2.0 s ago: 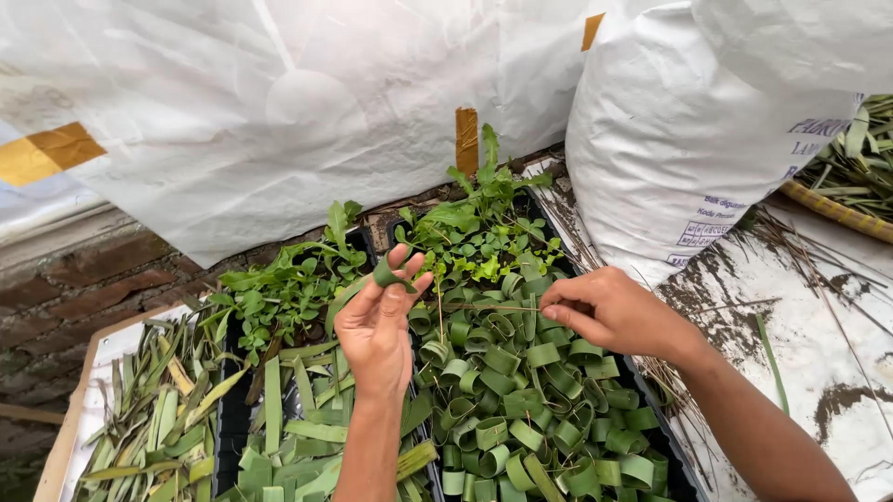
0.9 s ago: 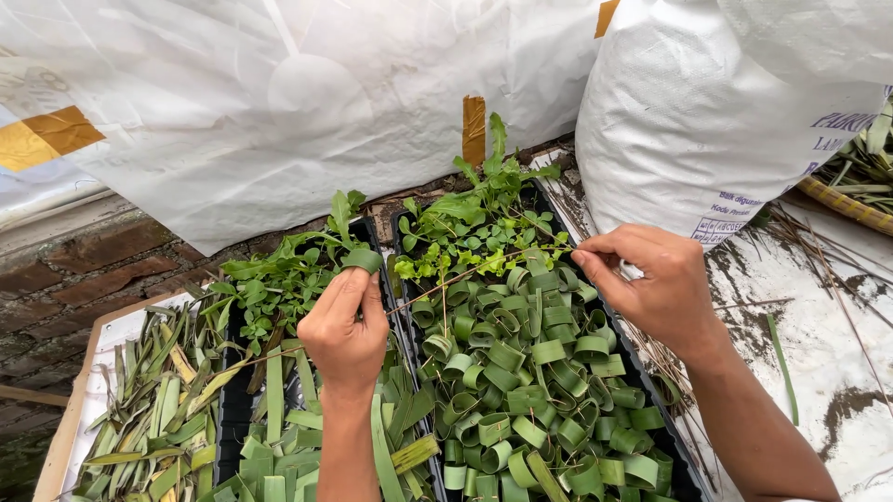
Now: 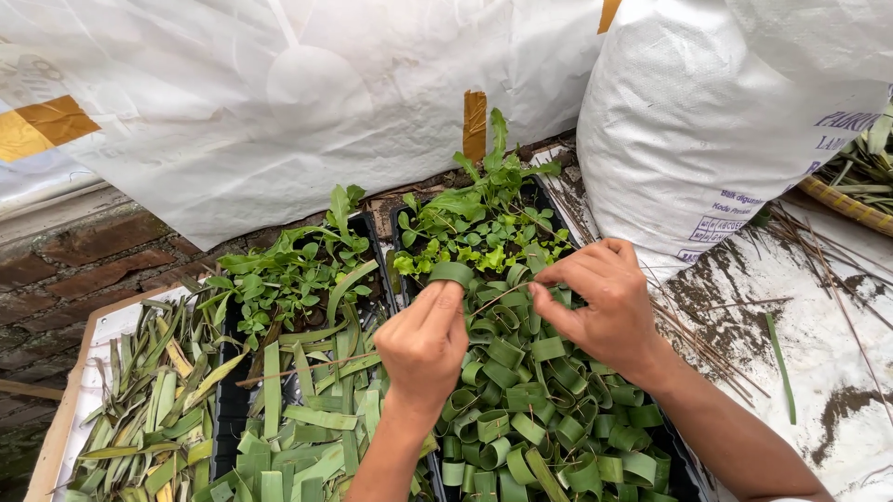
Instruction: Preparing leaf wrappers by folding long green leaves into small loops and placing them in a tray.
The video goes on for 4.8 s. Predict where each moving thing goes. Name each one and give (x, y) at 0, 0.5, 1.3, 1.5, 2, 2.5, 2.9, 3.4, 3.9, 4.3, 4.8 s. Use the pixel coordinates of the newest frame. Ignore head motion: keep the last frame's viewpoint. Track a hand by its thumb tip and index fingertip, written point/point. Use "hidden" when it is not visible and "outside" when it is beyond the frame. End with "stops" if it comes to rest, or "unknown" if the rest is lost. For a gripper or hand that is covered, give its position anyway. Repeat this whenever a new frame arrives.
green leaf strip loop: (451, 273) (485, 290) (357, 268) (364, 266) (383, 269) (394, 268) (397, 268) (403, 270) (410, 272) (456, 284) (472, 289)
thin brown stick: (500, 296) (521, 287) (685, 243) (792, 290) hidden hidden hidden hidden hidden hidden hidden
thin pale stick: hidden hidden hidden hidden hidden (704, 330) (704, 275) (684, 259) (581, 282) (492, 302) (515, 289)
left hand: (451, 292)/(463, 282) (478, 306)/(493, 308) (367, 284)/(364, 274) (373, 280)/(373, 275) (394, 282)/(392, 272) (400, 284)/(403, 277) (401, 285)/(405, 279) (410, 287)/(413, 276) (414, 285)/(420, 271) (459, 296)/(472, 293) (476, 303)/(487, 301)
right hand: (530, 283)/(535, 285) (545, 273)/(554, 286) (731, 245)/(740, 247) (840, 309)/(850, 326) (672, 372)/(688, 384) (710, 332)/(716, 336) (760, 295)/(764, 306) (714, 242)/(703, 242) (763, 157)/(728, 176) (505, 307)/(508, 314) (528, 288)/(522, 283)

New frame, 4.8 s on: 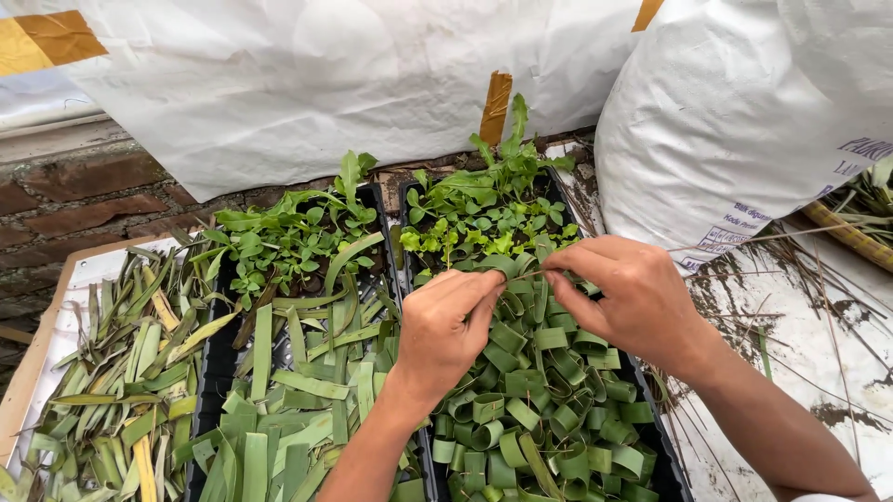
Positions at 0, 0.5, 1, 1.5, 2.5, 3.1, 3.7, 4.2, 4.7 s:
green leaf strip loop: (497, 268) (521, 281) (530, 284) (522, 284) (473, 255) (511, 277) (481, 258) (535, 282) (434, 255)
thin pale stick: (536, 273) (548, 251) (563, 258) hidden hidden (530, 300) (543, 267) (576, 279) (516, 275)
left hand: (498, 282)/(511, 282) (520, 299)/(535, 296) (530, 304)/(541, 299) (519, 303)/(528, 292) (479, 277)/(476, 253) (513, 288)/(522, 287) (483, 269)/(497, 257) (535, 290)/(548, 283) (453, 266)/(458, 255)
right hand: (550, 274)/(544, 268) (563, 250)/(566, 251) (571, 262)/(566, 262) (776, 153)/(766, 162) (619, 263)/(588, 247) (538, 306)/(534, 312) (590, 273)/(583, 277) (595, 268)/(590, 272) (565, 278)/(562, 287)

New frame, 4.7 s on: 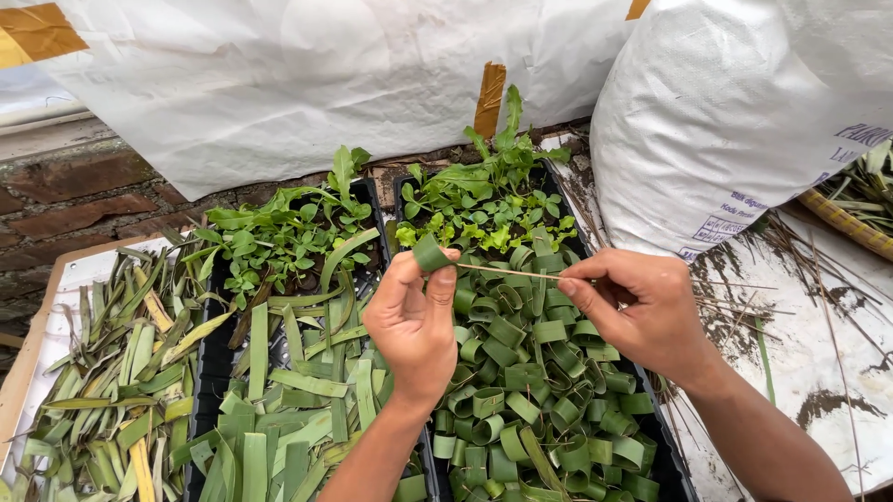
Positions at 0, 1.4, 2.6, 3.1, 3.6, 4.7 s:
green leaf strip loop: (430, 254) (487, 255) (516, 246) (498, 252) (493, 249) (484, 251)
left hand: (450, 265)/(454, 254) (490, 272)/(502, 239) (491, 287)/(494, 251) (488, 271)/(494, 260) stops
right hand: (563, 275)/(560, 284) (497, 279)/(509, 281) (507, 279)/(524, 267) (498, 278)/(513, 272) (505, 263)/(506, 251) (523, 264)/(513, 258)

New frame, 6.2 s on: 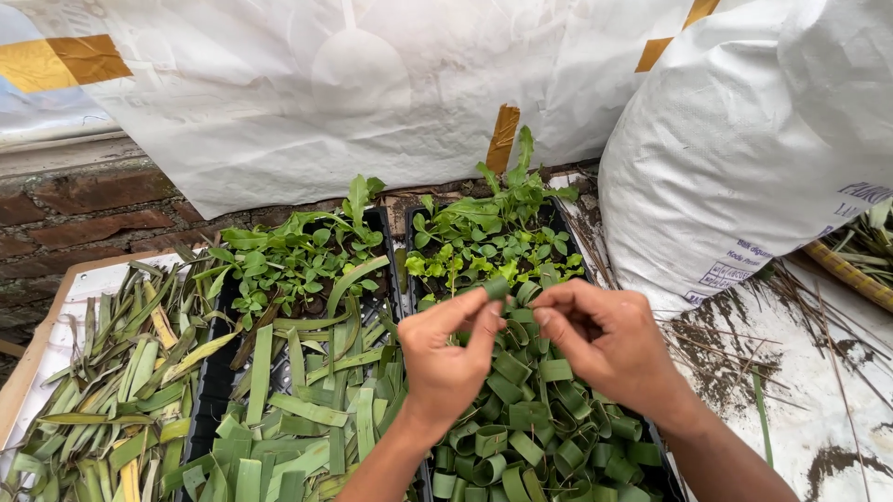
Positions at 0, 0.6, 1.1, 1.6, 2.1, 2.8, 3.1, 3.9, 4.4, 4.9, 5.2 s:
green leaf strip loop: (495, 289) (494, 288) (524, 299) (466, 278) (540, 310) (466, 291) (526, 322) (473, 274) (504, 286) (487, 286) (494, 285)
thin pale stick: (522, 308) (529, 310) (555, 311) (531, 288) (562, 306) (518, 305) (521, 300) (528, 287) (533, 318) (537, 308) hidden
left hand: (497, 308)/(503, 291) (499, 306)/(497, 292) (527, 319)/(526, 301) (473, 296)/(471, 282) (543, 329)/(542, 313) (471, 311)/(471, 306) (521, 338)/(534, 332) (489, 294)/(485, 278) (507, 304)/(501, 285) (492, 307)/(481, 286) (497, 307)/(489, 282)
right hand: (540, 319)/(531, 315) (550, 324)/(543, 310) (565, 317)/(561, 303) (571, 310)/(566, 290) (576, 313)/(574, 301) (560, 310)/(557, 324) (526, 317)/(528, 314) (560, 305)/(552, 302) (546, 323)/(545, 331) (555, 323)/(551, 308) (664, 300)/(682, 268)

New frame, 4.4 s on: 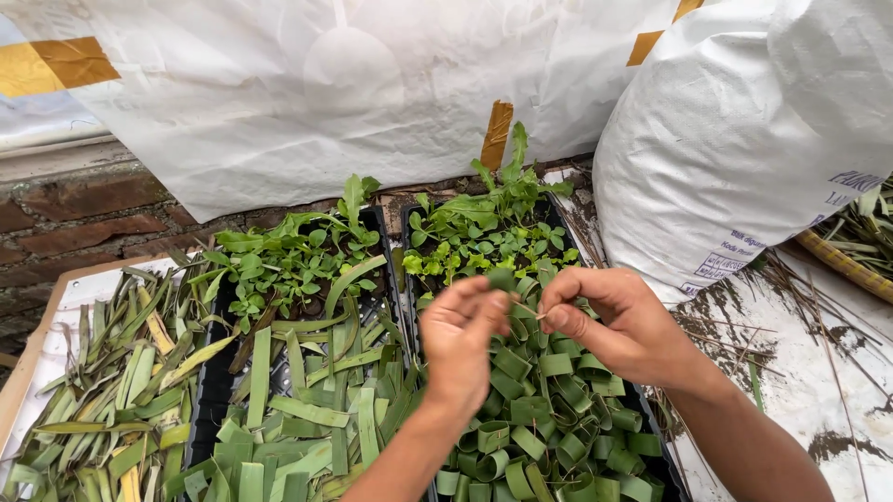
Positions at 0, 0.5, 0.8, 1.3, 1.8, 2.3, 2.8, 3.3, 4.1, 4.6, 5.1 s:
green leaf strip loop: (501, 280) (484, 281) (491, 279) (520, 288) (512, 285) (511, 291) (516, 293) (504, 292) (516, 304) (517, 293) (522, 310)
left hand: (504, 298)/(498, 280) (490, 301)/(478, 281) (494, 301)/(486, 276) (527, 318)/(509, 294) (520, 312)/(503, 281) (518, 313)/(491, 269) (522, 316)/(519, 297) (510, 313)/(517, 298) (512, 322)/(514, 312) (509, 313)/(513, 298) (513, 315)/(520, 312)
right hand: (543, 315)/(543, 323) (552, 315)/(548, 301) (659, 290)/(677, 258) (520, 304)/(529, 308) (518, 303)/(510, 291) (516, 304)/(516, 297) (520, 305)/(524, 304) (528, 314)/(525, 310) (528, 321)/(527, 314) (531, 314)/(529, 308) (535, 321)/(533, 322)

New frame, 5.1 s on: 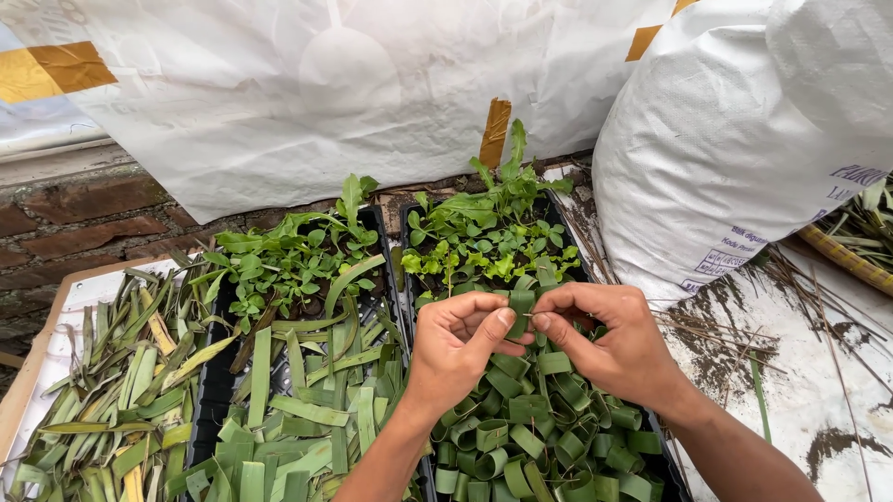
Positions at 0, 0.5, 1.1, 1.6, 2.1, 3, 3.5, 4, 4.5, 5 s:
green leaf strip loop: (520, 310) (525, 326) (535, 333) (537, 332) (543, 328) (539, 315) (537, 307) (537, 309) (533, 305) (530, 313)
left hand: (512, 315)/(519, 311) (516, 326)/(528, 324) (526, 336)/(537, 335) (531, 335)/(542, 335) (536, 333)/(550, 324) (539, 340)/(540, 328) (535, 328)/(540, 322) (534, 316)/(542, 309) (524, 321)/(542, 313) (511, 322)/(514, 302)
right hand: (533, 321)/(532, 321) (539, 330)/(536, 343) (544, 330)/(548, 359) (546, 334)/(554, 357) (553, 340)/(559, 356) (555, 337)/(551, 336) (551, 323)/(547, 318) (554, 318)/(553, 333) (554, 300)/(544, 306) (635, 279)/(623, 259)

